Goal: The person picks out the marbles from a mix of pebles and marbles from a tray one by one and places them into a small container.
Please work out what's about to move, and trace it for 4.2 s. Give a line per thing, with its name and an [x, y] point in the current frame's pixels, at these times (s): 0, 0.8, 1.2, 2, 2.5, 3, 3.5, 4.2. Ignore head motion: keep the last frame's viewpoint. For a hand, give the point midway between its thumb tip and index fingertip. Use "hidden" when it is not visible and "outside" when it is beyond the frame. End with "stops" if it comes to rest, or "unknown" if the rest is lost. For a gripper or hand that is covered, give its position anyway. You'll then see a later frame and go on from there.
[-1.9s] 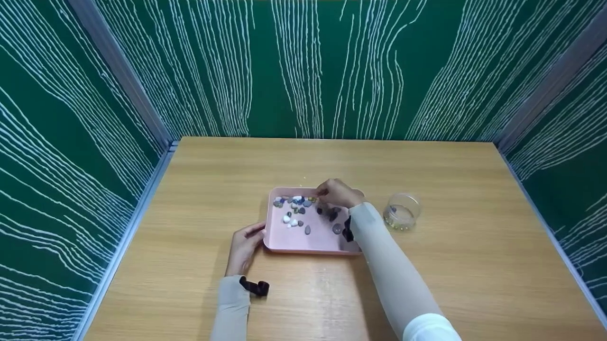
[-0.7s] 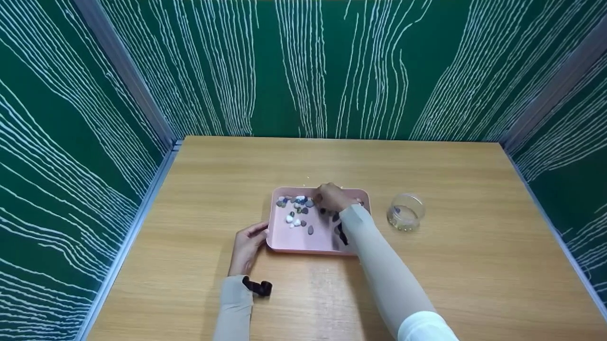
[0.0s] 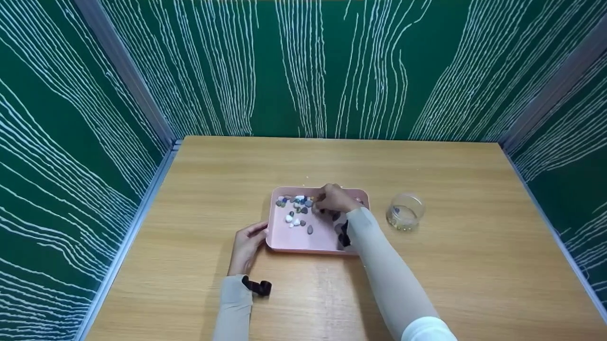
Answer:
dark glass marble: [315, 204] [316, 196] [323, 193] [343, 188] [359, 187] [375, 187] [392, 190] [407, 195]
right hand: [326, 205] [329, 197] [335, 194] [356, 188] [373, 186] [389, 187] [405, 190] [421, 196]

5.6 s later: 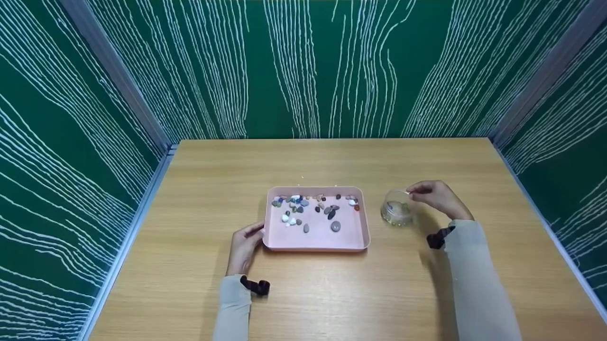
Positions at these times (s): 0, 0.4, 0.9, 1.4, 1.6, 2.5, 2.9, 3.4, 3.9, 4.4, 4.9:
right hand: [421, 192] [420, 190] [419, 189] [412, 185] [407, 183] [375, 181] [358, 184] [338, 188] [324, 192] [311, 200] [305, 208]

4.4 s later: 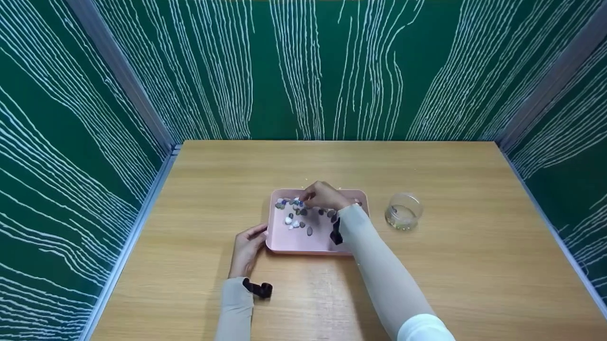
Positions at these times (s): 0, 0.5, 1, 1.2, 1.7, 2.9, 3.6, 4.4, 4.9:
yellow-green glass marble: [298, 212] hidden hidden hidden [296, 212] [305, 203] [315, 194] [335, 190] [352, 189]
right hand: [314, 202] [309, 210] [309, 212] [309, 214] [308, 214] [316, 202] [327, 194] [348, 190] [367, 188]

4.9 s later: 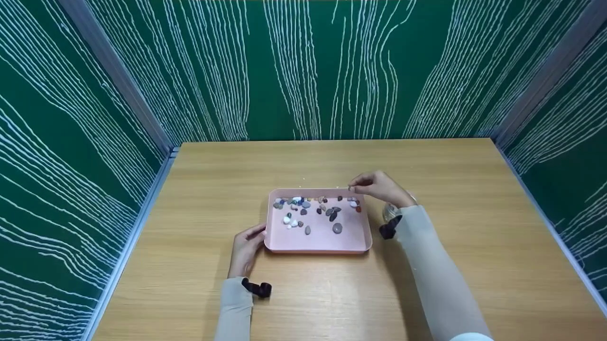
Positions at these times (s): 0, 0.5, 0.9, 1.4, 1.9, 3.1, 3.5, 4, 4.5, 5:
yellow-green glass marble: [349, 188] [367, 189] [383, 189] [401, 192] [408, 193] hidden hidden hidden hidden hidden
right hand: [364, 186] [381, 187] [396, 188] [414, 190] [419, 191] [421, 191] [420, 190] [416, 187] [407, 183] [391, 180]

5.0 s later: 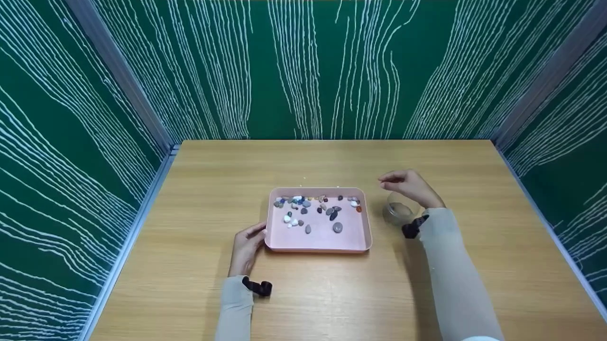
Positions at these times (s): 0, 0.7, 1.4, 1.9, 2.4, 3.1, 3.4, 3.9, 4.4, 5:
right hand: [392, 180] [369, 180] [348, 184] [332, 188] [318, 196] [304, 205] [301, 209] [302, 214] [303, 215] [307, 209]

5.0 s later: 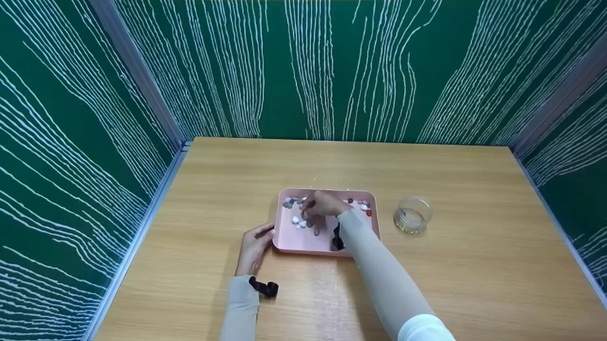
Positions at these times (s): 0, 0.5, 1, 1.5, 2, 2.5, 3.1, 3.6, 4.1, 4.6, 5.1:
dark green glass marble: [303, 215] [312, 208] [322, 202] [335, 199] [354, 195] [374, 193] [396, 195] [413, 198] [417, 199] [420, 200] hidden
right hand: [316, 211] [323, 207] [334, 203] [349, 198] [366, 195] [388, 193] [409, 194] [425, 197] [430, 198] stops

